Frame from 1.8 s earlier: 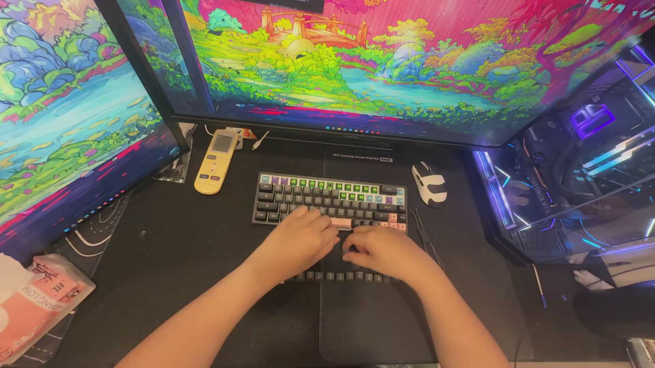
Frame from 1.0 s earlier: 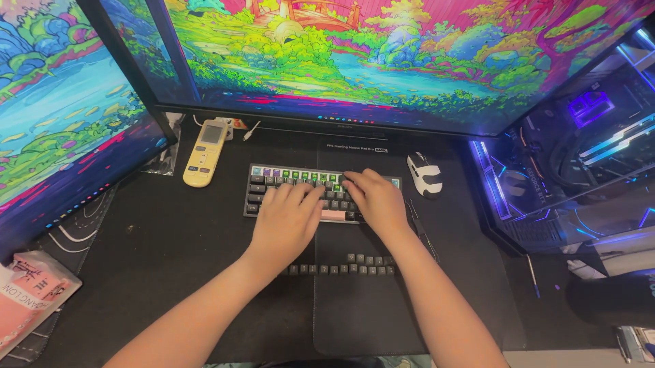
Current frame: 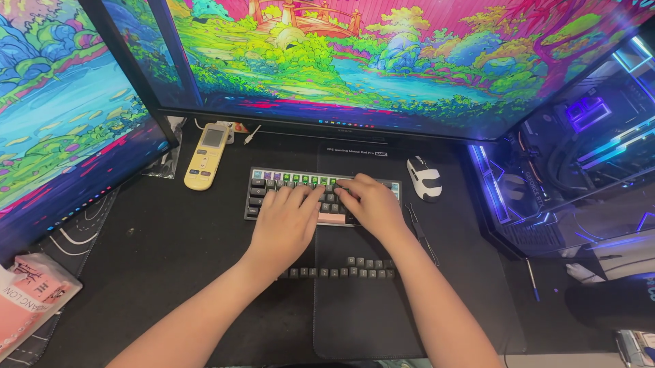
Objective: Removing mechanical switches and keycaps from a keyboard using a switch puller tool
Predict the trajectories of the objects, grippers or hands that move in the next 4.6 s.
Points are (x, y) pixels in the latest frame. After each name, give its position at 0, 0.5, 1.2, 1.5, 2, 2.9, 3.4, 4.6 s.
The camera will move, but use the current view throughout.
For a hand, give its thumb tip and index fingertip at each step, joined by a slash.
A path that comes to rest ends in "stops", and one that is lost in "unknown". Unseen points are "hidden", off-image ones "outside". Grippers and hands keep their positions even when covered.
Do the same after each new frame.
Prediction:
dark grey keycap: (351, 261) (351, 261) (351, 261) (351, 261) (351, 261) (351, 261) (351, 261) (347, 190)
left hand: (316, 204)/(322, 190) (319, 205)/(322, 192) (321, 208)/(322, 196) (324, 214)/(324, 202) (340, 253)/(342, 244) (339, 251)/(339, 242) (335, 245)/(329, 239) (333, 242)/(327, 236)
right hand: (342, 193)/(337, 184) (342, 194)/(338, 186) (340, 202)/(338, 193) (340, 205)/(338, 192) (410, 177)/(428, 156) (415, 181)/(420, 166) (364, 250)/(358, 244) (352, 192)/(350, 188)

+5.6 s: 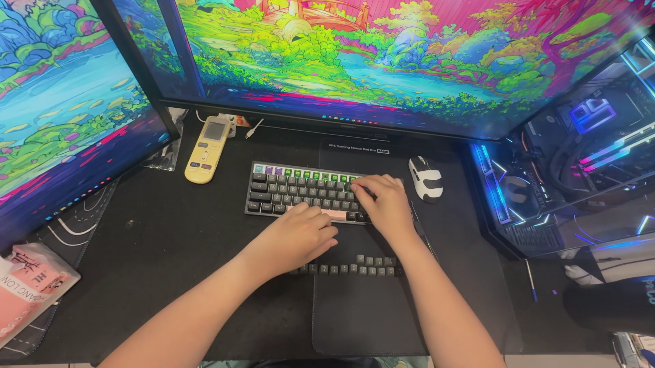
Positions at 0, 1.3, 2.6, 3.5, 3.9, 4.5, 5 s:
dark grey keycap: (360, 259) (360, 259) (363, 185) (358, 187) stops
dark grey keycap: (369, 261) (369, 261) (369, 261) (369, 261) (369, 261) (368, 249) (369, 186)
right hand: (355, 188)/(351, 184) (353, 196)/(349, 184) (365, 195)/(363, 184) (363, 200)/(356, 192) (377, 244)/(375, 241) (369, 248)/(369, 246) (373, 193)/(368, 183)

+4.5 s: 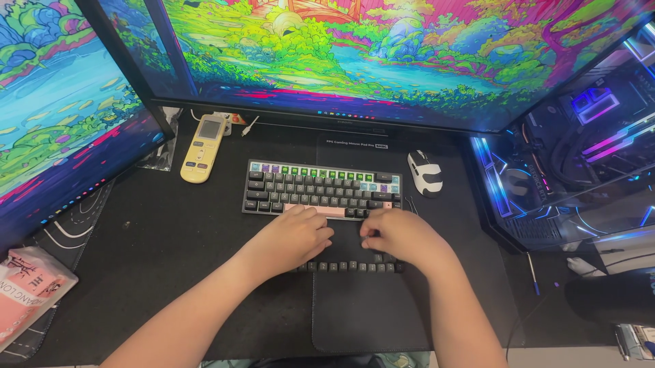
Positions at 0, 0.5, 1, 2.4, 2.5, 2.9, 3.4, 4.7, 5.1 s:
dark grey keycap: (366, 246) (367, 182) stops
dark grey keycap: (378, 258) (378, 258) (378, 258) (377, 247) (376, 246) (373, 199) (374, 184) stops
wide dark grey keycap: (389, 259) (389, 259) (389, 259) (389, 259) (389, 259) (389, 259) (389, 259) (390, 240) (383, 224)
right hand: (368, 245)/(368, 243) (371, 189)/(366, 179) (372, 192)/(367, 189) (386, 251)/(385, 249) (383, 251)/(382, 245) (380, 209)/(375, 198) (381, 192)/(374, 183) (393, 248)/(396, 242) (390, 231)/(387, 223)

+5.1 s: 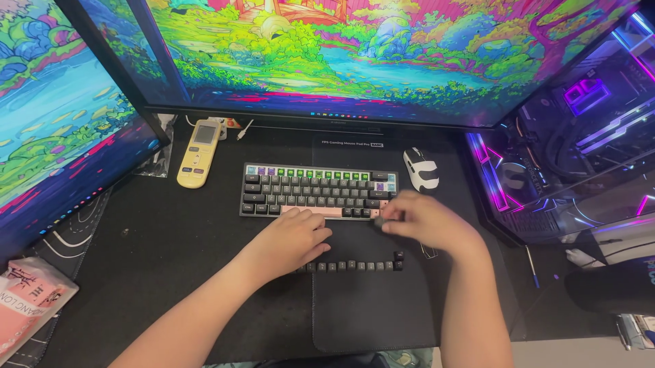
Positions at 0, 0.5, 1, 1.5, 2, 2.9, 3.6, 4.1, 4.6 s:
wide dark grey keycap: (380, 222) (390, 172) (384, 178) (380, 182) (382, 176) (380, 184) stops
black keycap: (399, 256) (399, 256) (399, 256) (399, 256) (399, 256) (399, 256) (399, 256) (397, 252) (398, 234)
right hand: (387, 229)/(384, 221) (396, 185)/(393, 167) (393, 187)/(387, 176) (389, 189)/(382, 179) (392, 186)/(387, 175) (391, 196)/(383, 192) (396, 208)/(396, 205) (397, 256)/(396, 246) (404, 238)/(405, 235)

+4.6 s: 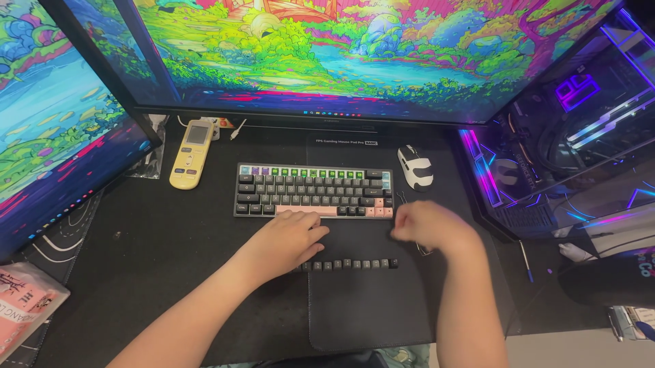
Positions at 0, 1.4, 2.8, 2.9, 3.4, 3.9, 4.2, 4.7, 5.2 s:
black keycap: (393, 232) (387, 183) stops
black keycap: (393, 263) (393, 263) (387, 173) stops
dark grey keycap: (385, 263) (385, 263) (385, 263) (385, 263) (385, 263) (385, 266) (383, 255) (381, 176) (349, 223)
right hand: (399, 236)/(401, 233) (390, 187)/(393, 179) (390, 176)/(390, 171) (390, 177)/(386, 172) (392, 184)/(386, 176) (388, 275)/(384, 250) (386, 261)/(389, 252) (383, 177)/(384, 174) (359, 204)/(357, 193)

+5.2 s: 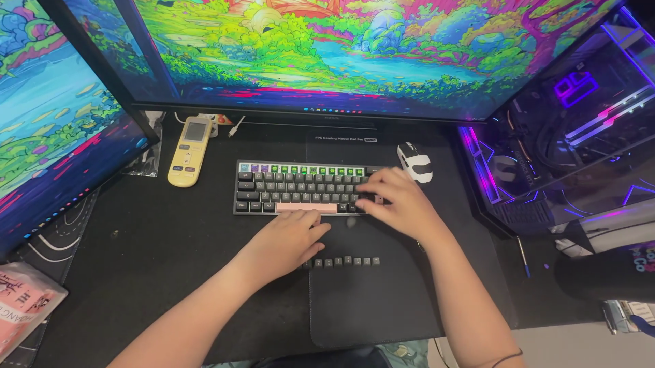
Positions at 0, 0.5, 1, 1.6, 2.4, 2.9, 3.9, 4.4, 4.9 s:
dark grey keycap: (351, 221) (335, 251) (331, 254) (337, 246) (358, 171) (359, 171) (359, 171) hidden hidden
dark grey keycap: (376, 261) (376, 261) (376, 261) (376, 261) (376, 261) (376, 261) (348, 167) stops
left hand: (320, 247)/(320, 232) (320, 243)/(317, 235) (306, 239)/(315, 233) (305, 239)/(316, 232) (310, 238)/(316, 231) (329, 238)/(335, 228) (346, 173)/(346, 165) stops
right hand: (360, 202)/(359, 191) (342, 249)/(337, 244) (335, 251)/(328, 252) (345, 249)/(336, 244) (361, 174)/(360, 171) (364, 182)/(358, 176) (384, 177)/(379, 173) (360, 185)/(355, 167) (357, 185)/(354, 172)

